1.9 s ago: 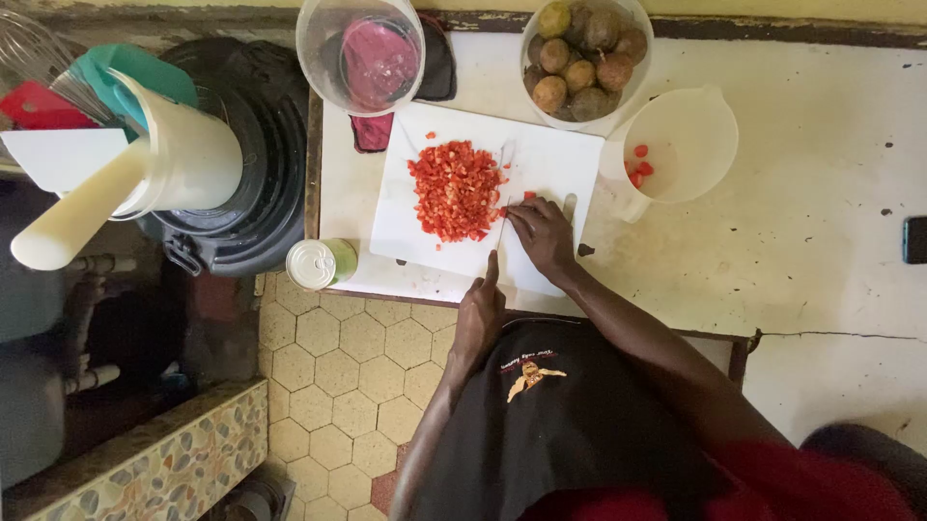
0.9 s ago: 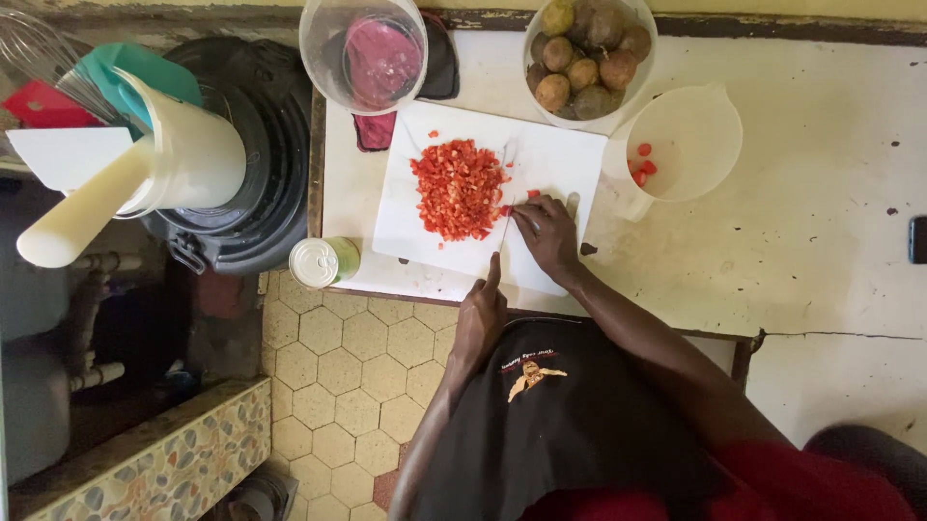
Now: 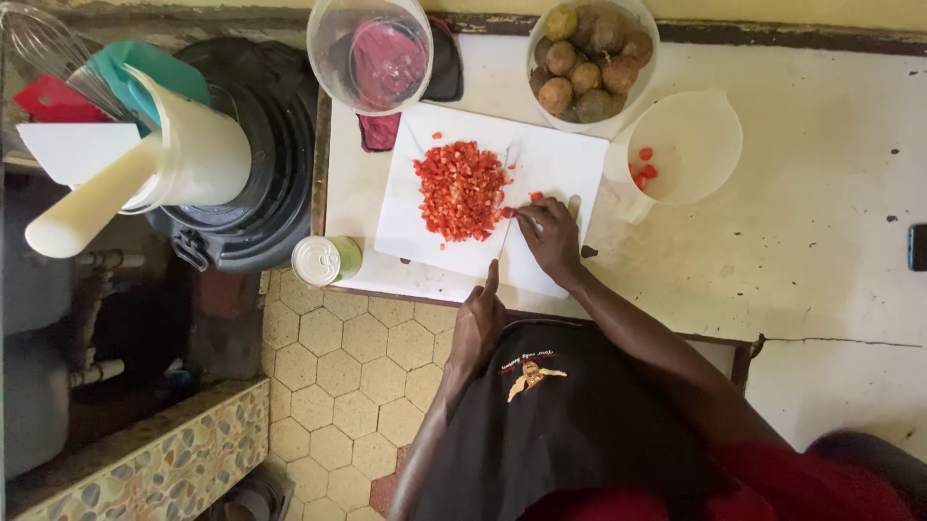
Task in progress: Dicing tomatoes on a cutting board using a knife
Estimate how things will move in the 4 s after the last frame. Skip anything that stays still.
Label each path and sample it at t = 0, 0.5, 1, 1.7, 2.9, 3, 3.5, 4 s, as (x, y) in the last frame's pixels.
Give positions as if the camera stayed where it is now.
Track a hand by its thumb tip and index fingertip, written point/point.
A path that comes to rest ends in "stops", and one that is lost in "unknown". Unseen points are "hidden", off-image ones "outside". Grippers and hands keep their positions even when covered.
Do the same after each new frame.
left hand: (494, 301)/(495, 262) (497, 297)/(498, 259) (497, 301)/(497, 262) (493, 296)/(493, 258) (505, 286)/(510, 247) (502, 289)/(507, 251) (496, 295)/(500, 259) (503, 292)/(507, 256)
right hand: (515, 213)/(516, 211) (515, 213)/(516, 212) (517, 213)/(517, 212) (532, 206)/(532, 196) stops

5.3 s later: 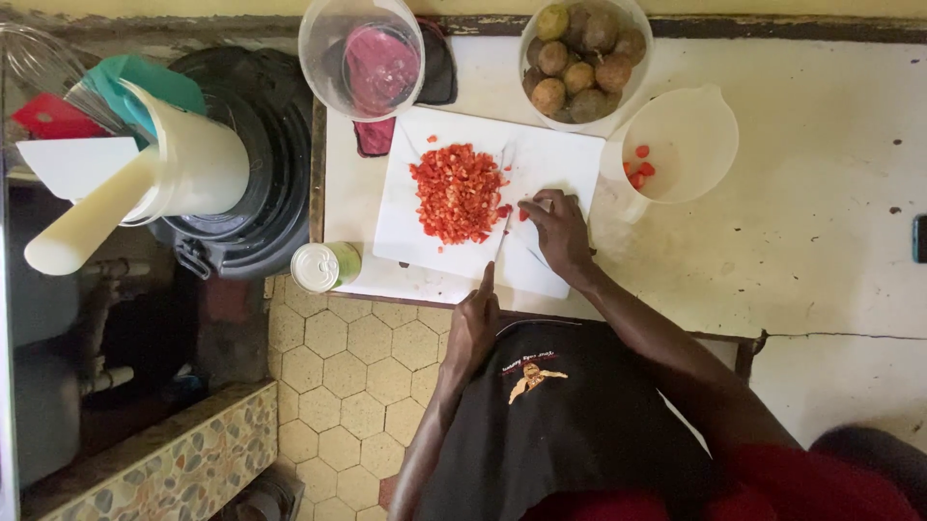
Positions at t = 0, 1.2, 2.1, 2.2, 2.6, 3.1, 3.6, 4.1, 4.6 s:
small kitchen knife: (495, 253) (474, 240) (315, 330) (421, 280) (499, 238) (503, 240) (507, 239) stops
left hand: (493, 300)/(494, 264) (475, 295)/(467, 258) (303, 350)/(356, 333) (429, 291)/(440, 282) (498, 286)/(493, 252) (502, 285)/(499, 252) (507, 286)/(503, 250) (505, 289)/(501, 257) (507, 290)/(503, 258)

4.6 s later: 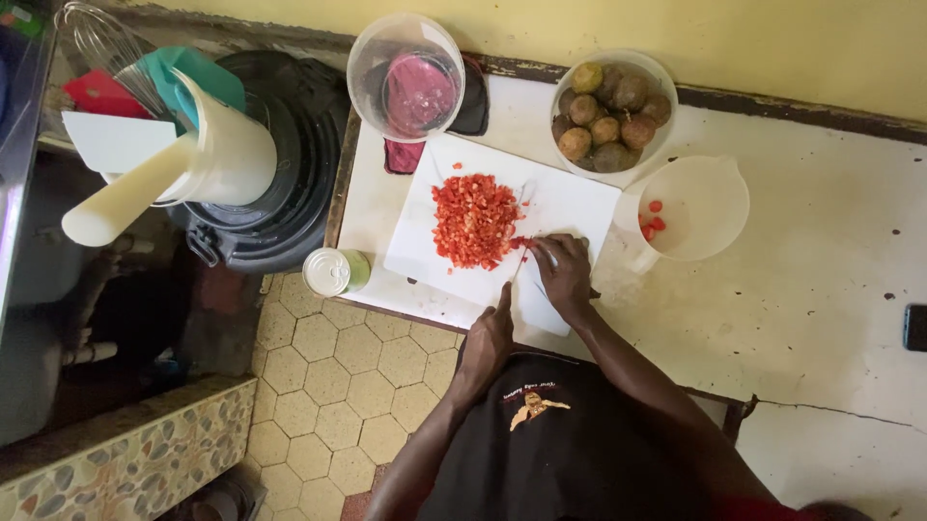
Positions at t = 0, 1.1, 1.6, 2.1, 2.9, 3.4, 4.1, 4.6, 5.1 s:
small kitchen knife: (514, 275) (511, 278) (521, 266) (507, 276) (484, 259) (482, 250) (480, 259) (500, 260) (499, 265)
left hand: (507, 319)/(507, 286) (502, 326)/(503, 293) (511, 312)/(513, 277) (498, 321)/(499, 287) (480, 310)/(476, 278) (475, 296)/(473, 269) (474, 304)/(471, 275) (499, 303)/(493, 272) (493, 312)/(491, 280)
right hand: (528, 245)/(530, 237) (532, 244)/(535, 238) (533, 245)/(536, 241) (548, 240)/(543, 235) (555, 261)/(564, 240) (638, 226)/(652, 224) (655, 209)/(660, 212) (664, 229)/(659, 227) (659, 228)/(657, 239)

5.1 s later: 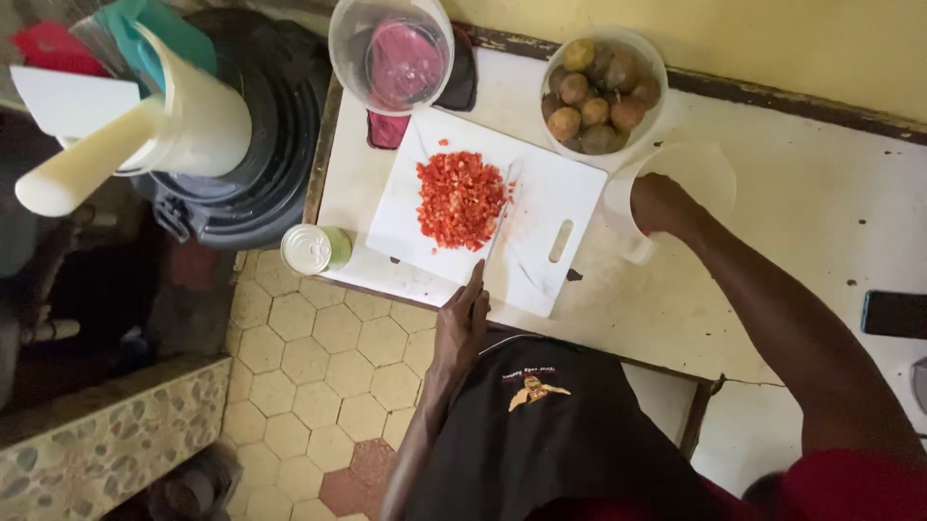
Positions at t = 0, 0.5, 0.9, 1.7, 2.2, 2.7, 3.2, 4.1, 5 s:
small kitchen knife: (490, 247) (456, 244) (495, 246) (500, 254) (500, 250) (503, 246) (485, 253) (500, 247) (497, 248)
small red tomato chunk: hidden (646, 189) (529, 219) (517, 226) (517, 222) (516, 225) (510, 218) (518, 219) hidden
left hand: (481, 294)/(481, 262) (451, 294)/(447, 261) (485, 289)/(485, 258) (489, 297)/(491, 266) (490, 291)/(493, 261) (489, 285)/(495, 256) (477, 298)/(479, 266) (486, 286)/(491, 256) (481, 286)/(489, 257)
right hand: (645, 217)/(643, 228) (646, 203)/(659, 184) (526, 220)/(530, 209) (520, 224)/(520, 218) (518, 222)/(521, 217) (517, 224)/(518, 220) (522, 217)/(516, 213) (522, 220)/(527, 218) (503, 229)/(509, 220)

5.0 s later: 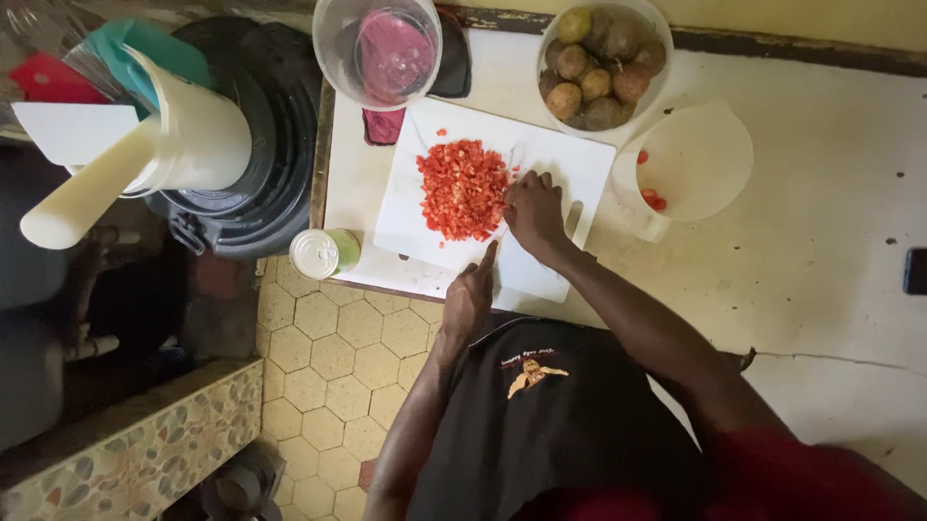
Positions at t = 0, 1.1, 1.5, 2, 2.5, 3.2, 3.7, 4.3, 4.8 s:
small kitchen knife: (500, 234) (490, 240) (497, 237) (499, 236) (497, 241) (493, 247) (503, 237) (505, 249) (481, 229)
small red tomato half: hidden (541, 165) (541, 165) (541, 165) (541, 165) (541, 165) (541, 165) (540, 165) (530, 208)
left hand: (488, 275)/(493, 244) (485, 283)/(483, 251) (490, 283)/(490, 249) (494, 282)/(493, 247) (490, 289)/(489, 255) (486, 295)/(485, 262) (495, 282)/(496, 247) (487, 293)/(494, 263) (484, 267)/(483, 242)
right hand: (505, 214)/(511, 204) (513, 210)/(513, 203) (512, 213)/(514, 206) (511, 212)/(512, 208) (509, 213)/(512, 209) (513, 216)/(516, 207) (514, 214)/(515, 212) (538, 177)/(536, 155) (519, 214)/(530, 207)

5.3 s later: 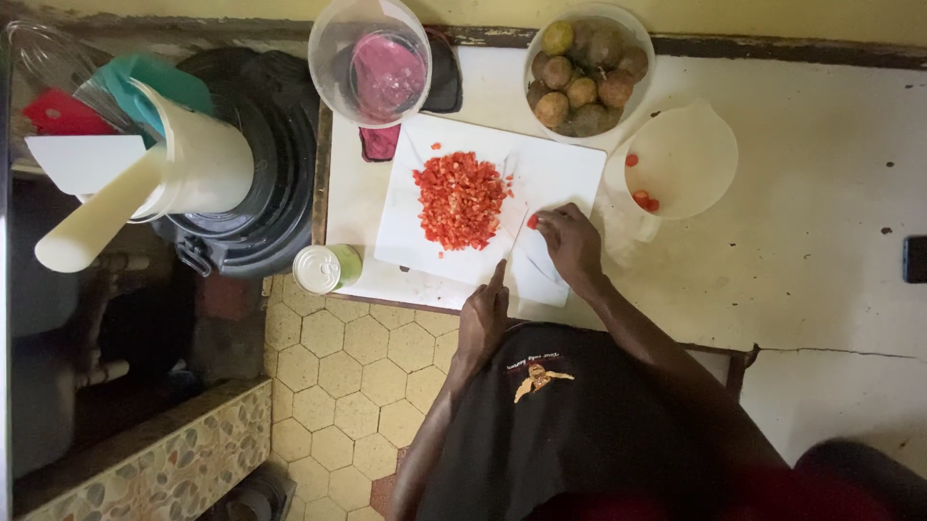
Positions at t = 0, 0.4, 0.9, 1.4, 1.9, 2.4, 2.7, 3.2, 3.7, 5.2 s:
small kitchen knife: (511, 249) (512, 250) (513, 248) (504, 245) (507, 247) (506, 252) (505, 250) (507, 253) (509, 248) (494, 239)
right hand: (534, 223)/(534, 217) (525, 222)/(529, 217) (529, 219)/(529, 217) (533, 223)/(526, 215) (519, 223)/(524, 216) (519, 221)/(524, 216) (523, 219)/(526, 215) (524, 219)/(528, 218) (527, 219)/(530, 218) (628, 166)/(634, 167)

